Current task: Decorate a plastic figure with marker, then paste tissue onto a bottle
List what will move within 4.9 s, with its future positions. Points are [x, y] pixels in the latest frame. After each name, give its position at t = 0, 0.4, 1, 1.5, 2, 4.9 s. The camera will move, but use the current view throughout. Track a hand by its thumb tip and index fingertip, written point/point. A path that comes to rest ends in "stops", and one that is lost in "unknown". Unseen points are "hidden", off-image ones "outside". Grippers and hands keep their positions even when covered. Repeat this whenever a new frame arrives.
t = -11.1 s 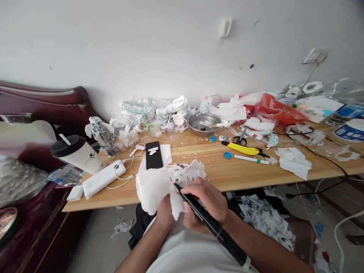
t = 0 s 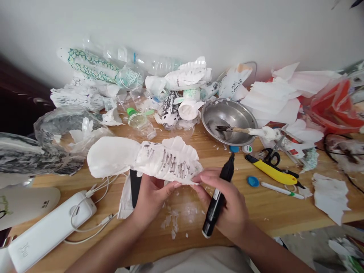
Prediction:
tissue-covered plastic bottle figure: [147, 160] [151, 157] [147, 158] [147, 157] [148, 158] [140, 152]
black marker: [219, 196] [222, 191] [222, 191] [227, 195] [229, 192] [211, 199]
left hand: [182, 181]/[169, 161] [174, 174]/[161, 153] [178, 180]/[163, 156] [172, 180]/[159, 156] [167, 171]/[165, 164] [132, 160]/[147, 152]
right hand: [200, 187]/[201, 180] [201, 182]/[203, 176] [199, 182]/[201, 178] [205, 185]/[217, 171] [204, 180]/[213, 168] [267, 137]/[274, 132]

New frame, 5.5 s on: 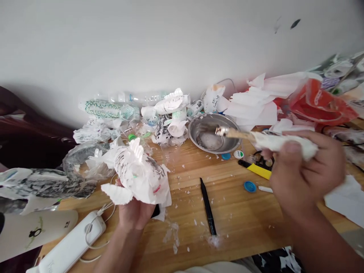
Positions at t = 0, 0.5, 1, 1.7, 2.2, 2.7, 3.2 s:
paintbrush with tissue-wrapped handle: [262, 140] [240, 159] [218, 178] [208, 172] [208, 177] [210, 178] hidden
left hand: [114, 173]/[137, 156] [118, 176]/[138, 156] [123, 180]/[140, 165] [130, 177]/[141, 164] [133, 176]/[143, 168] [139, 176]/[146, 166] [139, 175]/[146, 164]

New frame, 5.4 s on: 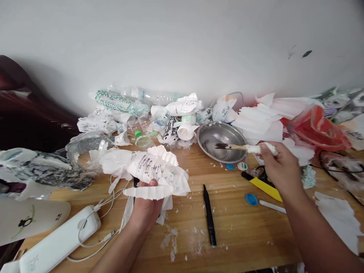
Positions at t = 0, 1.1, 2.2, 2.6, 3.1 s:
tissue-covered plastic bottle figure: [146, 170] [144, 174] [141, 188] [146, 194] [150, 232]
left hand: [153, 176]/[155, 174] [164, 182]/[160, 173] [182, 200]/[174, 178] [191, 212]/[191, 206] [200, 271]/[186, 236]
right hand: [261, 145]/[261, 143] [190, 210]/[199, 185] [191, 194]/[206, 169] [201, 195]/[200, 174] [217, 234]/[210, 227]

